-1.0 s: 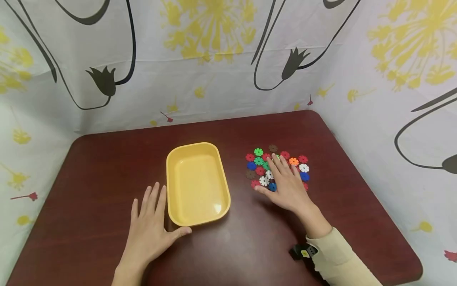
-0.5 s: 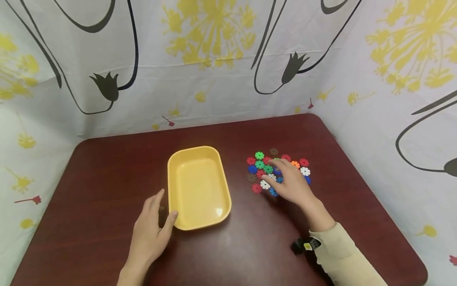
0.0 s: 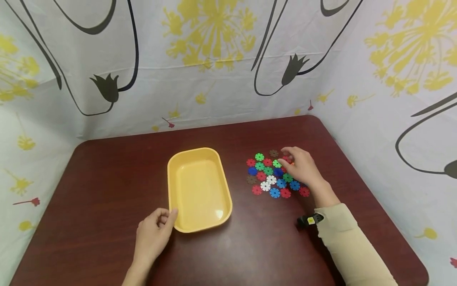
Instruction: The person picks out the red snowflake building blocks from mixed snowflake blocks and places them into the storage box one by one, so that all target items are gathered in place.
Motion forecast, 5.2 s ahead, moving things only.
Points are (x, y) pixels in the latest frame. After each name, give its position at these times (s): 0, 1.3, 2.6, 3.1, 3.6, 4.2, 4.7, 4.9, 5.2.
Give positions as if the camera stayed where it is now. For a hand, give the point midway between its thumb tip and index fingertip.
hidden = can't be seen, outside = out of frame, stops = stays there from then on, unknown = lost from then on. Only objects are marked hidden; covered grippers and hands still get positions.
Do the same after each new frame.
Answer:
red snowflake block: (287, 160) (286, 158) (290, 154) (281, 150) (266, 148) (252, 148) (241, 149) (235, 150) (228, 150)
left hand: (179, 213) (173, 213) (179, 198) (179, 197) (181, 197) stops
right hand: (285, 157) (289, 158) (292, 155) (282, 151) (268, 150) (254, 150) (242, 151) (237, 152) (229, 153)

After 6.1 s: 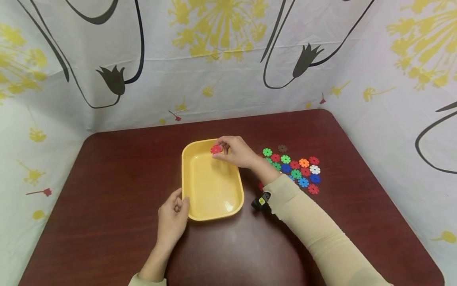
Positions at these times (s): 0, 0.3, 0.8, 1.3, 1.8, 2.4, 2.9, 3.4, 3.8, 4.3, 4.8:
red snowflake block: (216, 149) (210, 151) (206, 156) (205, 160) (199, 163) stops
right hand: (217, 152) (211, 154) (207, 159) (207, 164) (204, 158) (217, 149) (233, 145) (246, 147) (252, 149) (260, 156) (260, 157)

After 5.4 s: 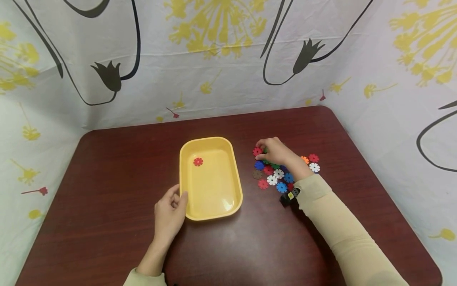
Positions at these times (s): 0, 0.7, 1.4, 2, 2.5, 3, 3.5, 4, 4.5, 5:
red snowflake block: (257, 151) (248, 147) (234, 148) (219, 153) (207, 162) (201, 167) (200, 171) stops
right hand: (259, 153) (249, 148) (235, 149) (219, 157) (209, 166) (205, 172) (204, 167) (214, 155) (231, 153) (246, 156)

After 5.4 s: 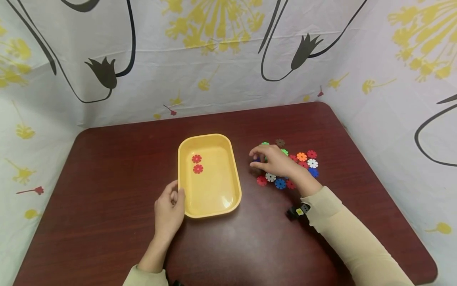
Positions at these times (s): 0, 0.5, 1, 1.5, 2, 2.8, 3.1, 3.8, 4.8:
red snowflake block: (261, 181) (261, 181) (262, 181) (259, 181) (260, 179) (245, 160) (235, 160) (217, 163) (200, 171)
right hand: (254, 161) (262, 174) (264, 183) (262, 183) (260, 183) (246, 163) (236, 163) (218, 166) (202, 175)

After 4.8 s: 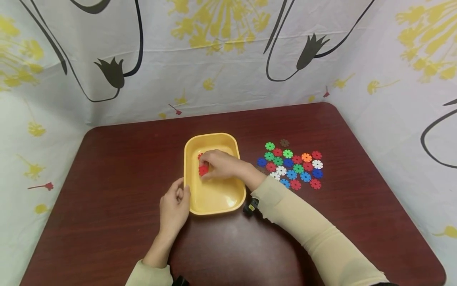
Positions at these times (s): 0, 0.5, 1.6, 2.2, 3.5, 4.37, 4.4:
right hand: (206, 174) (204, 166) (239, 152) (263, 144) (282, 154) stops

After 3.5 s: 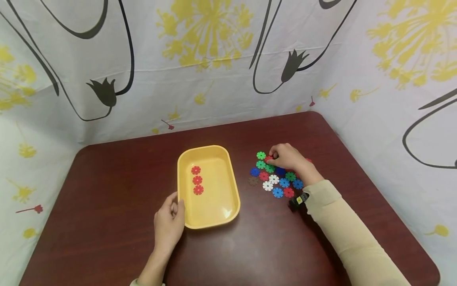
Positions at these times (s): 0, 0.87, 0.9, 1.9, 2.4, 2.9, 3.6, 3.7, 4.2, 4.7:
red snowflake block: (269, 160) (270, 159) (270, 159) (261, 153) (253, 152) (245, 156) (231, 164) (229, 165) (216, 176) (205, 184)
right hand: (273, 161) (271, 161) (271, 161) (263, 155) (254, 155) (246, 158) (233, 166) (230, 168) (218, 179) (208, 187)

